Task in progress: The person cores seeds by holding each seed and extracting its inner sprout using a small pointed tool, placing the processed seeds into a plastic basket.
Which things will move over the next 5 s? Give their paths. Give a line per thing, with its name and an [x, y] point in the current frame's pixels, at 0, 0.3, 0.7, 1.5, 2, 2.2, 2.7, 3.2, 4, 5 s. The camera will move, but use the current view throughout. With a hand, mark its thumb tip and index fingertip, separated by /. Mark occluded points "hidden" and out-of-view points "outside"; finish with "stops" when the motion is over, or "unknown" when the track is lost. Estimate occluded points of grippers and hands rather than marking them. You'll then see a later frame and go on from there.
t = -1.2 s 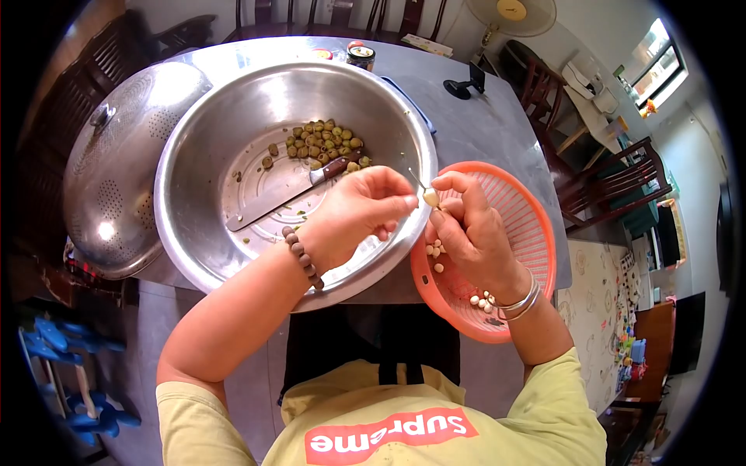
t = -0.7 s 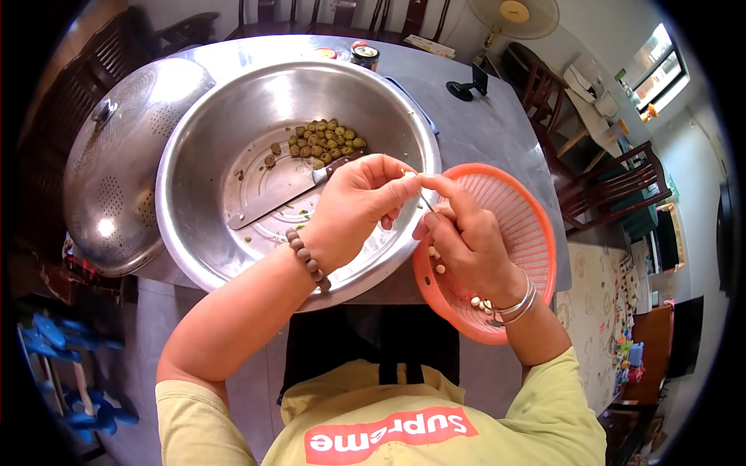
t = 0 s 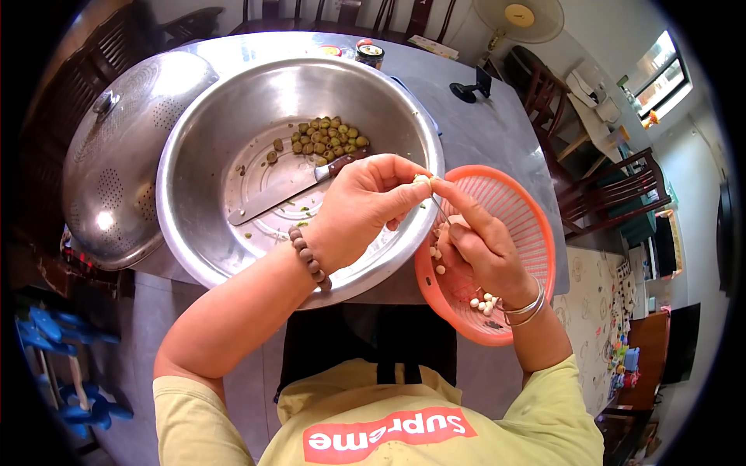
pale peeled lotus seed: [422, 181] [422, 187] [421, 180] [425, 193] [424, 188] [426, 192] [422, 190] [433, 189] [438, 193] [443, 201]
thin metal coring needle: [439, 206] [438, 208] [438, 206] [439, 211] [440, 211] [442, 214] [438, 212] [449, 214] stops
left hand: [425, 185]/[429, 181] [433, 195]/[431, 191] [426, 188]/[427, 187] [434, 201]/[434, 196] [429, 195]/[432, 191] [432, 200]/[435, 196] [429, 199]/[430, 194] [441, 197]/[440, 190] [444, 200]/[445, 196] [436, 193]/[442, 202]
right hand: [459, 236]/[433, 183] [448, 230]/[436, 185] [457, 236]/[434, 187] [446, 233]/[436, 190] [460, 238]/[437, 193] [460, 239]/[440, 192] [452, 236]/[436, 195] [464, 238]/[445, 191] [472, 236]/[450, 193] [458, 230]/[452, 198]

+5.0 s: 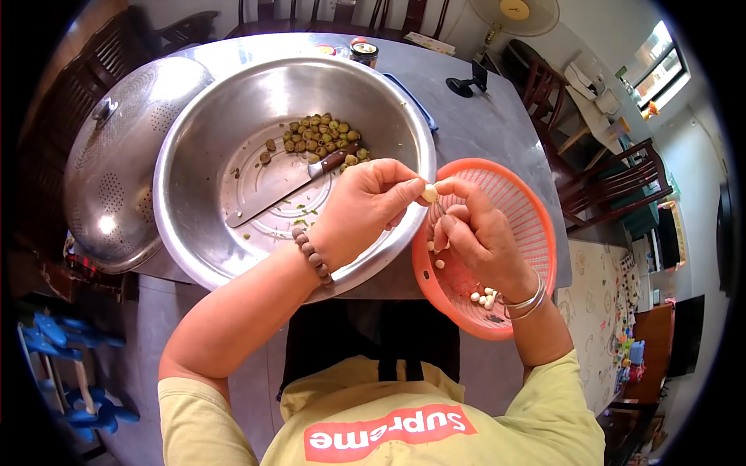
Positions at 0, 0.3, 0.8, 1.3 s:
pale peeled lotus seed: [429, 193] [430, 195] [439, 196] [413, 175]
left hand: [421, 185]/[428, 194] [417, 181]/[413, 193] [417, 190]/[416, 188] [419, 181]/[418, 174]

